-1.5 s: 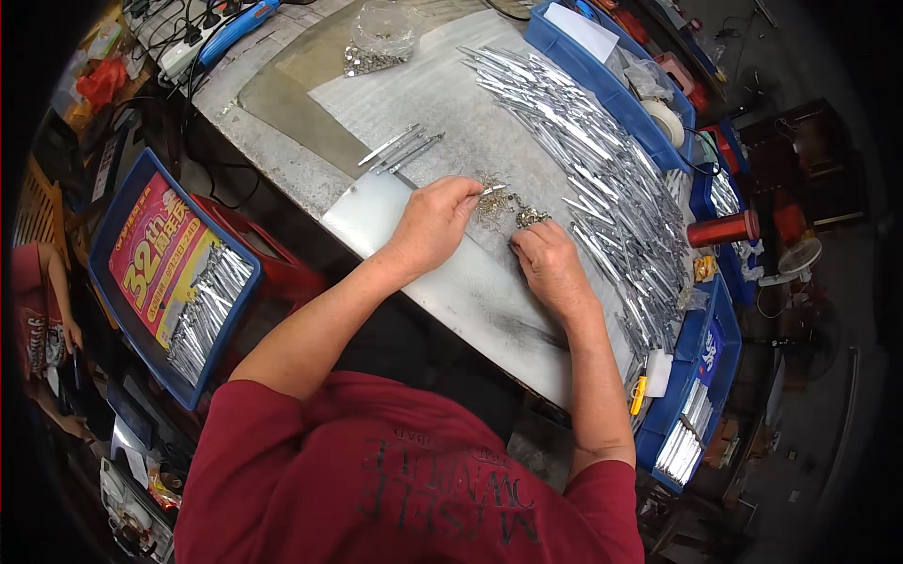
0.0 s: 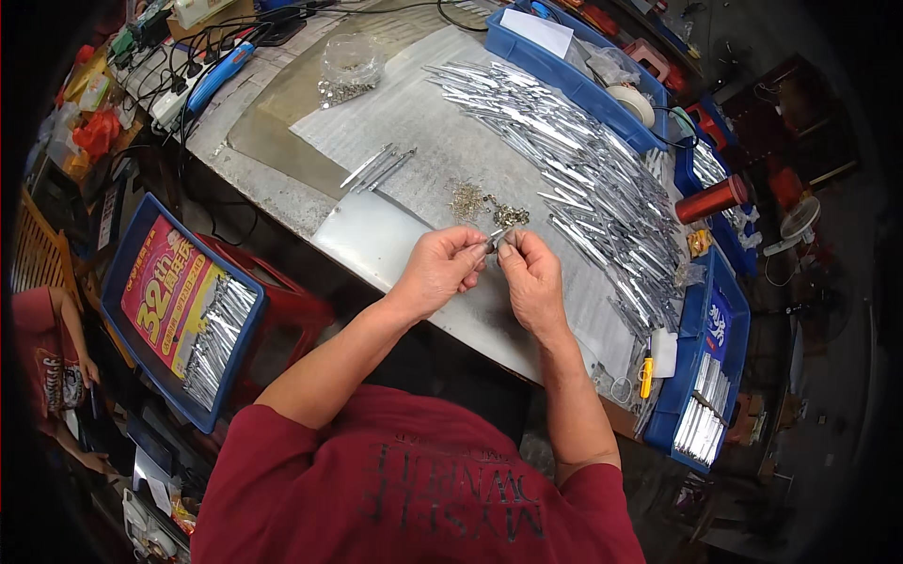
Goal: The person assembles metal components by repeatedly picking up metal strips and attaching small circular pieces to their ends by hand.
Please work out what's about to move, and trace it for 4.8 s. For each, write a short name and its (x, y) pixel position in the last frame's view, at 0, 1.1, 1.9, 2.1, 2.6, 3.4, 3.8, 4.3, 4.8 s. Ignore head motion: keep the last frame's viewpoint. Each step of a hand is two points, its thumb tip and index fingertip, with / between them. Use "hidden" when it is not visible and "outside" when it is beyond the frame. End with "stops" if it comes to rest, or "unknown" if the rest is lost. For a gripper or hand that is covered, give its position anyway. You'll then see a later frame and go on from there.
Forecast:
silver metal strip: (490, 238) (489, 257) (492, 257) (485, 248) (480, 248) (483, 249) (484, 250) (480, 249) (487, 253)
left hand: (486, 247)/(491, 249) (485, 261)/(489, 255) (488, 263)/(496, 263) (481, 256)/(488, 257) (473, 255)/(479, 255) stops
right hand: (504, 242)/(501, 246) (504, 251)/(506, 253) (508, 251)/(499, 257) (536, 240)/(528, 244) (538, 226)/(541, 222) (541, 231)/(543, 228) (535, 231)/(538, 226) (535, 227)/(539, 228) (522, 254)/(517, 255)

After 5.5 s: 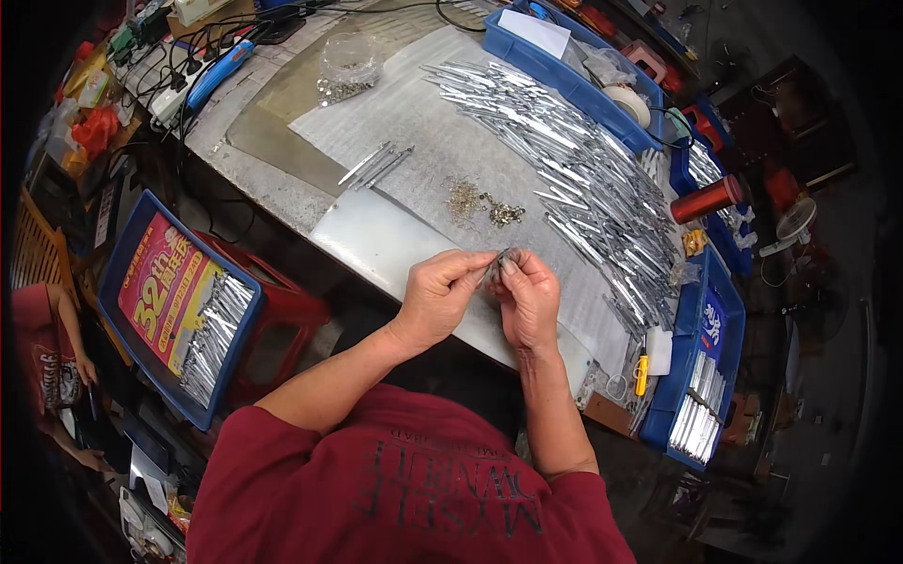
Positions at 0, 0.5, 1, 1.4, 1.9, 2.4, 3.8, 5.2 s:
silver metal strip: (492, 264) (496, 266) (496, 265) (497, 265) (497, 264) (500, 266) (514, 286) hidden
left hand: (480, 268)/(493, 253) (485, 271)/(498, 256) (486, 269)/(498, 254) (488, 272)/(500, 258) (488, 273)/(498, 259) (490, 275)/(500, 262) (501, 288)/(512, 271) (493, 331)/(511, 318)
right hand: (507, 260)/(502, 260) (512, 259)/(498, 262) (513, 255)/(496, 266) (519, 252)/(501, 264) (521, 253)/(512, 255) (520, 253)/(518, 252) (523, 280)/(522, 283) (574, 317)/(577, 307)

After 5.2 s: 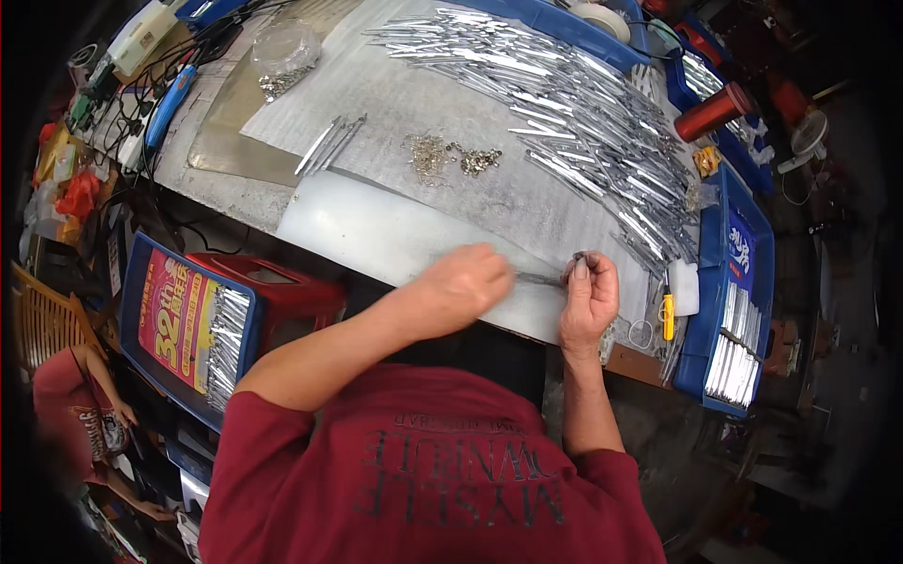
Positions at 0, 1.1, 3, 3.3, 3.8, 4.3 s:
silver metal strip: hidden hidden hidden (448, 84) (431, 100) (454, 149)
left hand: (490, 293)/(507, 275) (498, 299)/(514, 281) (433, 74)/(436, 67) (429, 87)/(433, 81) (401, 107)/(415, 102) (428, 163)/(432, 151)

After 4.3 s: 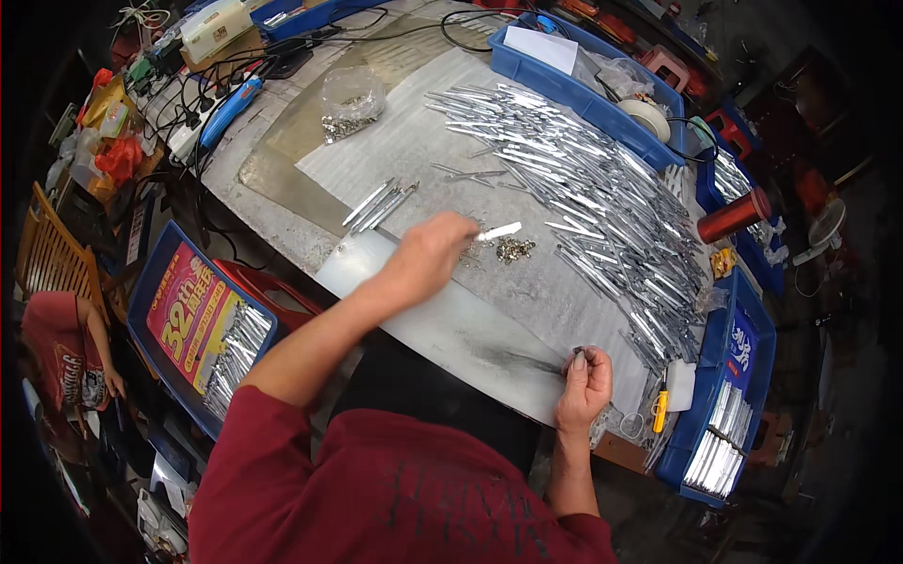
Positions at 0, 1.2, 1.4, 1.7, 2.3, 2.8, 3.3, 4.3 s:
silver metal strip: (492, 234) (465, 272) (462, 270) (461, 272) (462, 267) (488, 292) stops
small circular metal piece: hidden hidden hidden hidden (499, 268) (494, 296) (496, 299) (506, 300)
left hand: (466, 242)/(472, 232) (452, 278)/(453, 270) (449, 276)/(450, 269) (450, 276)/(451, 268) (457, 279)/(455, 264) (482, 302)/(486, 282) (483, 304)/(489, 283) (490, 309)/(499, 300)
right hand: (579, 354)/(580, 347) (519, 277)/(521, 270) (502, 270)/(506, 266) (497, 265)/(502, 264) (501, 271)/(500, 275) (498, 293)/(491, 299) (497, 300)/(496, 301) (507, 301)/(508, 302)

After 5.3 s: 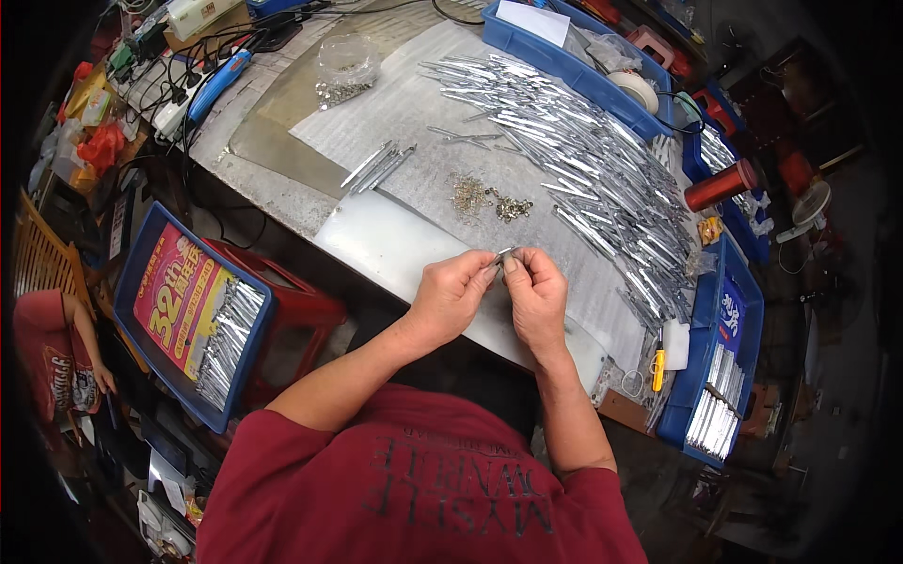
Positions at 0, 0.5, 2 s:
silver metal strip: (499, 257) (498, 258) (468, 229)
left hand: (491, 270)/(494, 261) (488, 270)/(493, 260) (464, 240)/(468, 233)
right hand: (507, 259)/(506, 259) (505, 258)/(505, 258) (528, 215)/(529, 211)

